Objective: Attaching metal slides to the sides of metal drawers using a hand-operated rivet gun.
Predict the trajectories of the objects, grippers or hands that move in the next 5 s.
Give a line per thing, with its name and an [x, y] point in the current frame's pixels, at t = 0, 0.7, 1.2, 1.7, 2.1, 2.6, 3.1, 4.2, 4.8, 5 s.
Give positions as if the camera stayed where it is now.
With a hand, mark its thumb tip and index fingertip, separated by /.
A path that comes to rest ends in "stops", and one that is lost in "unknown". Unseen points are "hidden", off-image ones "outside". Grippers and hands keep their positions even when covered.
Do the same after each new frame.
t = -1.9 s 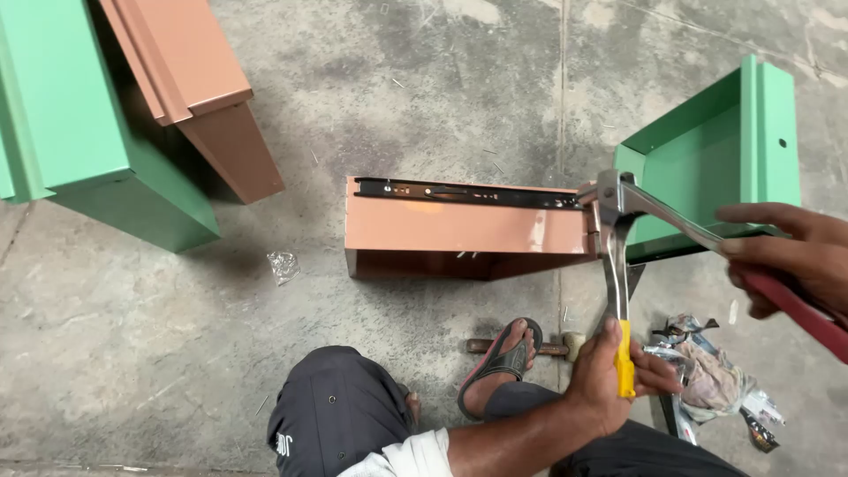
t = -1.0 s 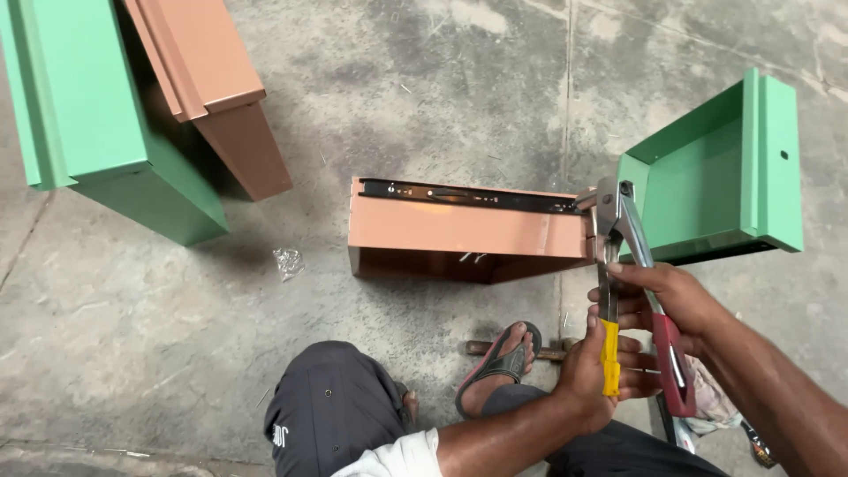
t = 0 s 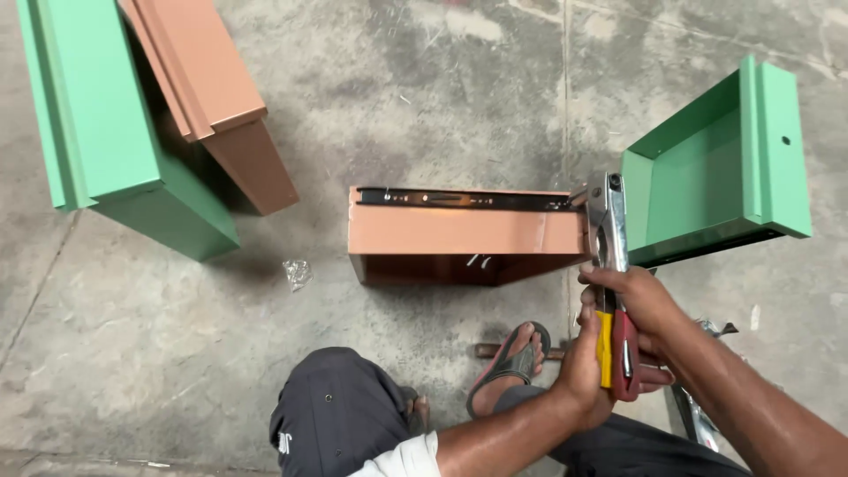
hand rivet gun with red and yellow handles: [612, 252] [597, 221] [606, 234] [600, 233] [601, 233] [592, 216] [587, 214] [604, 230] [585, 217] [591, 229]
left hand: [580, 306]/[654, 335] [586, 301]/[609, 325] [599, 287]/[633, 297] [591, 286]/[620, 297] [588, 293]/[620, 306] [581, 296]/[603, 316] [574, 294]/[600, 313] [584, 291]/[604, 309] [568, 292]/[588, 306] [578, 293]/[607, 295]
right hand: [591, 272]/[584, 279] [682, 245]/[682, 216] [624, 268]/[635, 230] [614, 279]/[620, 231] [621, 274]/[622, 249] [655, 231]/[658, 196] [662, 214]/[647, 197] [617, 285]/[622, 284] [682, 233]/[678, 236] [607, 241]/[606, 240]

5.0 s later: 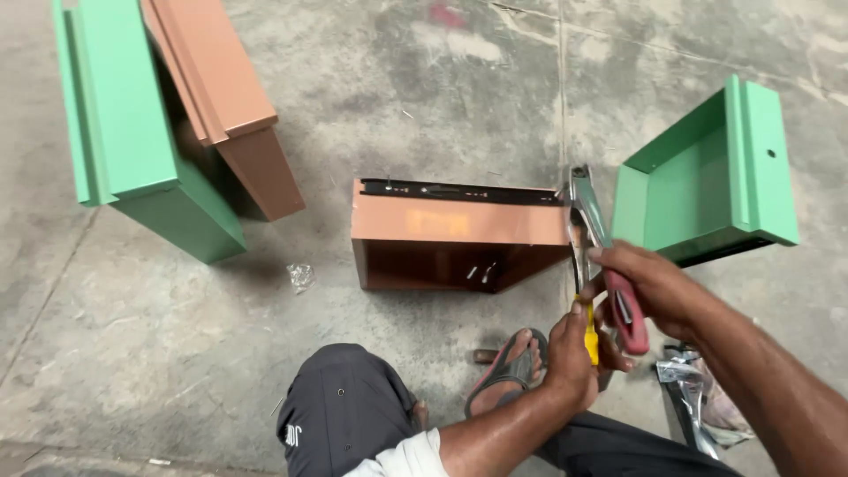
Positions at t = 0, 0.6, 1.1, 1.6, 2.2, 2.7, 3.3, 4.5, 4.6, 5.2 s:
hand rivet gun with red and yellow handles: [587, 238] [593, 235] [596, 238] [593, 232] [595, 232] [599, 235] [572, 182] [458, 204] [452, 207] [446, 207]
pink metal drawer: [460, 233] [460, 233] [460, 233] [460, 233] [460, 233] [460, 233] [460, 233] [443, 247] [439, 250] [434, 249]
left hand: [575, 302]/[604, 304] [576, 302]/[598, 323] [629, 337]/[590, 321] [582, 283]/[605, 294] [605, 301]/[585, 308] [611, 321]/[570, 307] [543, 253]/[540, 272] [398, 186]/[388, 176] stops
right hand: [603, 250]/[602, 249] [592, 246]/[588, 256] [586, 264]/[583, 255] [596, 257]/[614, 245] [590, 250]/[593, 249] [572, 261]/[574, 256] [566, 229]/[569, 226] [485, 226]/[480, 195] stops

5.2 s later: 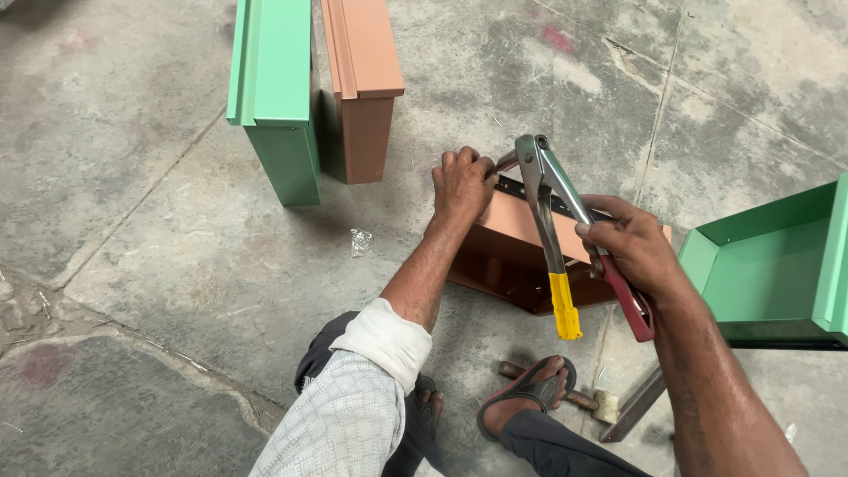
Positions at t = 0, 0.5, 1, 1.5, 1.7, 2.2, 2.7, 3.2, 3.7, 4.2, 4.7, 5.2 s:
hand rivet gun with red and yellow handles: [554, 209] [555, 212] [551, 208] [548, 214] [528, 223] [534, 230] [549, 242] [539, 224] [543, 239] [546, 235] [554, 232] [628, 189]
pink metal drawer: [517, 248] [519, 250] [517, 250] [486, 250] stops
left hand: [497, 182]/[492, 174] [497, 183]/[492, 175] [490, 186]/[490, 179] [583, 268]/[612, 275] [595, 311]/[586, 330] [530, 291]/[612, 322] [552, 332]/[585, 374] [554, 303]/[574, 338] [541, 306]/[614, 338] [536, 310]/[573, 349] [546, 287]/[556, 316] [581, 261]/[582, 296]
right hand: [583, 234]/[582, 207] [583, 234]/[582, 208] [581, 224]/[577, 199] [567, 217]/[576, 191] [573, 206]/[572, 188] [547, 253]/[542, 267] [536, 271]/[551, 268] [633, 246]/[652, 246] [544, 262]/[535, 272] [529, 257]/[540, 262] [540, 247]/[542, 248] [653, 212]/[671, 209]

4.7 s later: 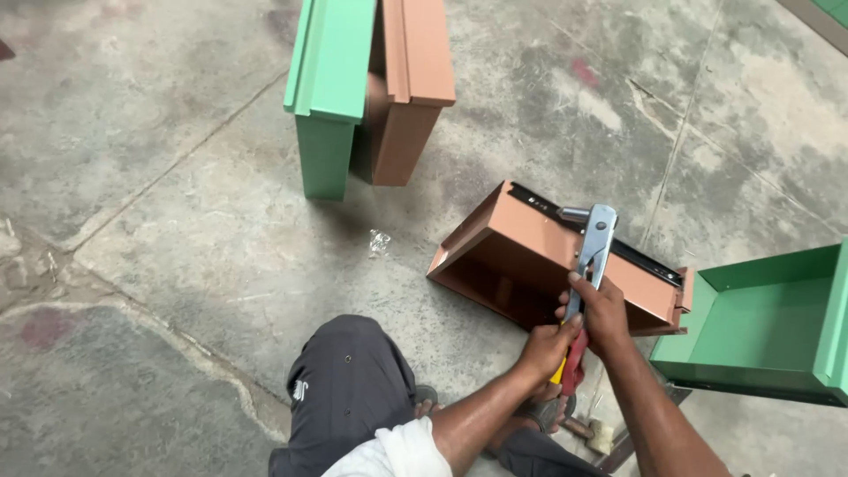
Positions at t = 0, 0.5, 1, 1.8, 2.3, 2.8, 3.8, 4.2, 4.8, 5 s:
hand rivet gun with red and yellow handles: [588, 265] [674, 236] outside [714, 393] [674, 333] [743, 337] [779, 282] [784, 303] [721, 305] [671, 315]
pink metal drawer: [546, 262] [546, 262] [563, 258] [631, 294] [669, 256] [718, 266] [718, 253] stops
pink metal drawer: [411, 86] [411, 86] [411, 86] [411, 86] [411, 86] [411, 86] [460, 51] [472, 94] [582, 212] [553, 235]
left hand: [575, 315]/[580, 345] [616, 296]/[609, 329] [607, 288]/[597, 302] [647, 239]/[637, 235] [614, 273]/[602, 271] [674, 296]/[666, 294] [480, 91]/[455, 44] [432, 149]/[434, 110] [567, 219]/[584, 189] [603, 282]/[615, 268]
right hand: [574, 277]/[574, 278] [698, 261]/[710, 259] [765, 414]/[761, 405] [659, 390]/[660, 384] [632, 325]/[635, 322] [694, 331]/[716, 339] [744, 302]/[756, 323] [742, 324]/[758, 334] [676, 328]/[714, 320] [630, 325]/[647, 320]

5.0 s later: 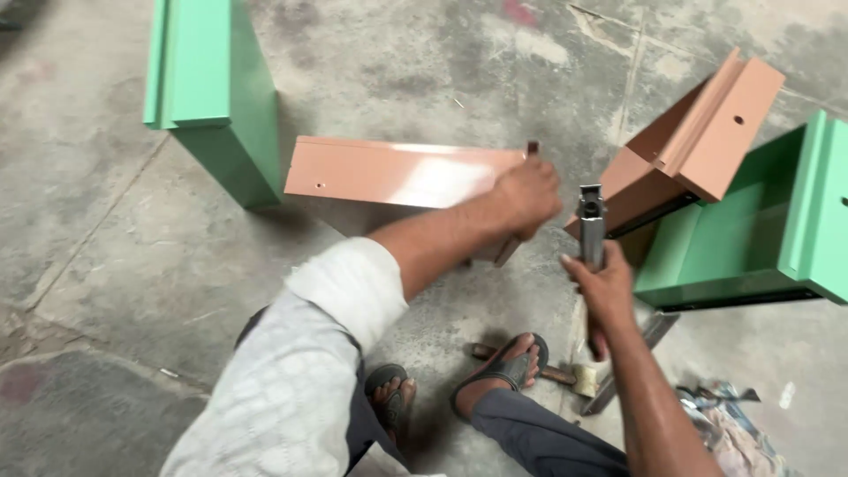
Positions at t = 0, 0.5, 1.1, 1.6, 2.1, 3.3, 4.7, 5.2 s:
hand rivet gun with red and yellow handles: [592, 238] [582, 257] [531, 310] [539, 309] [548, 308] stops
pink metal drawer: [411, 188] [442, 198] [427, 208] [429, 211] [428, 189] [458, 203] [437, 229] [437, 229]
left hand: [519, 222]/[529, 203] [462, 236]/[500, 171] [439, 236]/[460, 171] [446, 240]/[466, 179] [450, 223]/[464, 161] [454, 218]/[459, 160] [402, 132]/[411, 156] [285, 195]/[301, 218]
right hand: [564, 259]/[586, 250] [558, 270]/[569, 267] [536, 295]/[541, 288] [504, 218]/[505, 218] [549, 227]/[550, 219] [608, 402]/[606, 399] [678, 456]/[678, 464] unknown

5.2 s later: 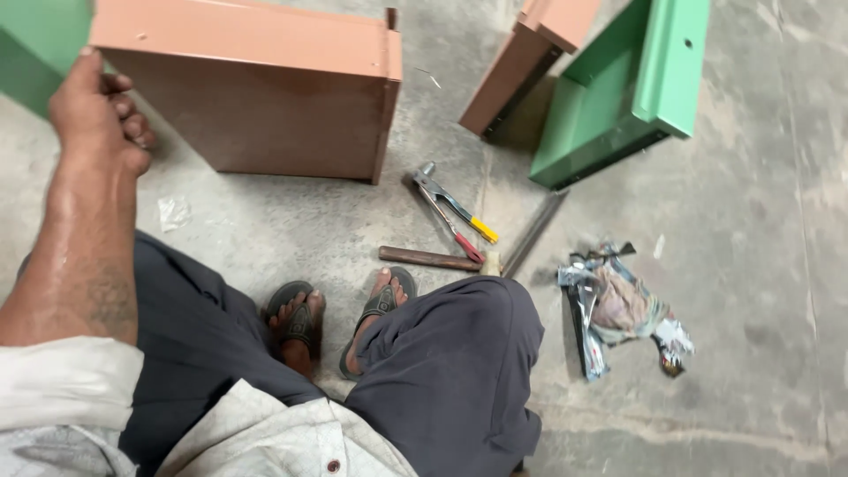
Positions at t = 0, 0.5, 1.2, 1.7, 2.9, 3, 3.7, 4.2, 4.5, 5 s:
black metal drawer slide: hidden [635, 380] [306, 64] [294, 57] [305, 69] [306, 69] [297, 72] [298, 74] [302, 78] [298, 72]
left hand: [79, 51]/[114, 86] [187, 22]/[196, 48] [309, 82]/[292, 65] [368, 14]/[381, 64] [345, 82]/[329, 62] [345, 82]/[330, 62] [345, 85]/[329, 66] stops

